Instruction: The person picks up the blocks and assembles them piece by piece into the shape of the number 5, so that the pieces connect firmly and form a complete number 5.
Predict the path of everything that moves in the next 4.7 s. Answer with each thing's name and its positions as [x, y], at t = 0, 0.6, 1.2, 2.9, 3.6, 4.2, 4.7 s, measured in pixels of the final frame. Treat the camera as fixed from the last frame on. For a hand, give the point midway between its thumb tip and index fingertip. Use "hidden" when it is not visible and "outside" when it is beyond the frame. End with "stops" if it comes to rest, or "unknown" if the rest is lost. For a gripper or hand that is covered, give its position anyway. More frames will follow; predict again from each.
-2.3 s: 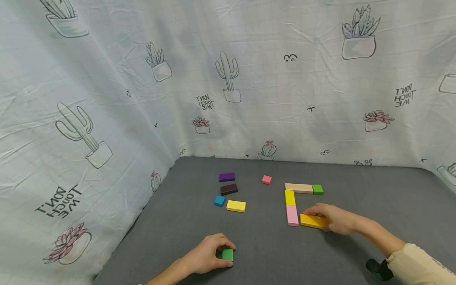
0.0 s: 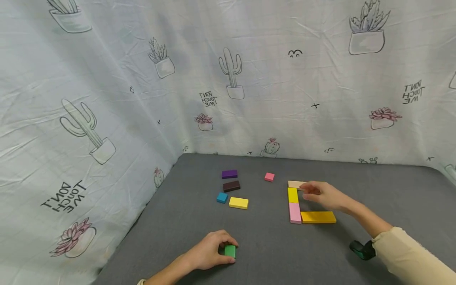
right hand: [300, 194] [288, 173] [281, 166] [265, 174] [262, 179] [263, 177] [266, 175]

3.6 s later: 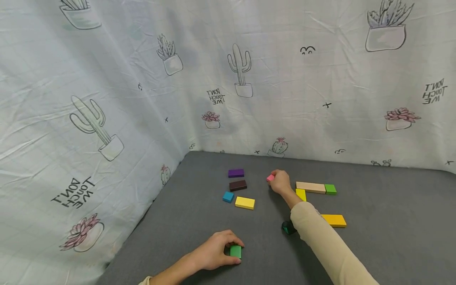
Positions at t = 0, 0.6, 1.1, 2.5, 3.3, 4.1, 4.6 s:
small pink square block: [271, 178] [272, 176] [276, 175] [315, 186] [332, 200] [351, 217] [352, 222]
right hand: [270, 179] [271, 177] [274, 175] [312, 189] [330, 202] [348, 220] [347, 226]

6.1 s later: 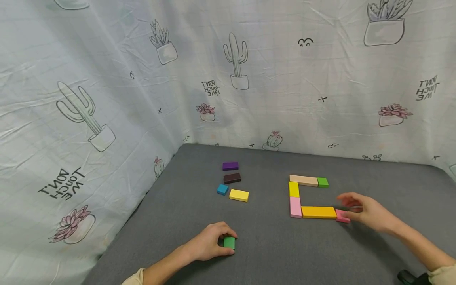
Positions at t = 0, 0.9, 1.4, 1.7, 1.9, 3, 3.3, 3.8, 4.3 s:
right hand: [339, 208] [313, 177] [293, 171] [277, 173] [269, 175] [242, 187] [239, 191] [234, 195] [233, 196]

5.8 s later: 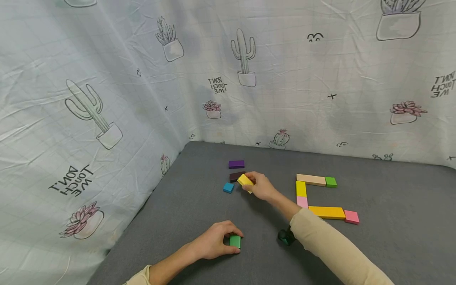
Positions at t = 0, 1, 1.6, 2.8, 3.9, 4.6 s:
light yellow rectangular block: [246, 183] [261, 179] [284, 178] [341, 188] [372, 227] [358, 234]
right hand: [242, 182] [257, 175] [281, 173] [340, 182] [377, 221] [364, 231]

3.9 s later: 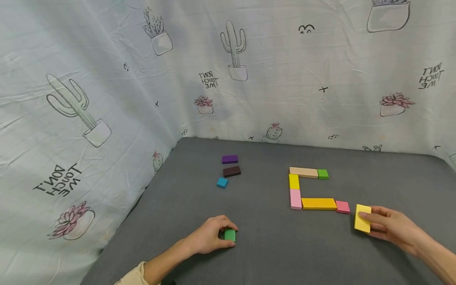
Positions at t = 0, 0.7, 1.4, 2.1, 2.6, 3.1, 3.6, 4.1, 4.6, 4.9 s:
light yellow rectangular block: [363, 219] [350, 226] [347, 226] [345, 223] stops
right hand: [367, 212] [355, 223] [351, 224] [348, 224] [346, 224] [346, 223] [345, 221] stops

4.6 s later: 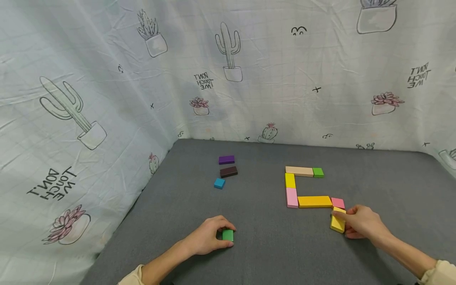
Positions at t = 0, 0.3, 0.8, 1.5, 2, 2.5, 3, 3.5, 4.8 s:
right hand: [339, 216] [340, 215] [343, 212] [344, 176] [319, 155] [290, 148] [268, 151] [252, 157] [235, 161]

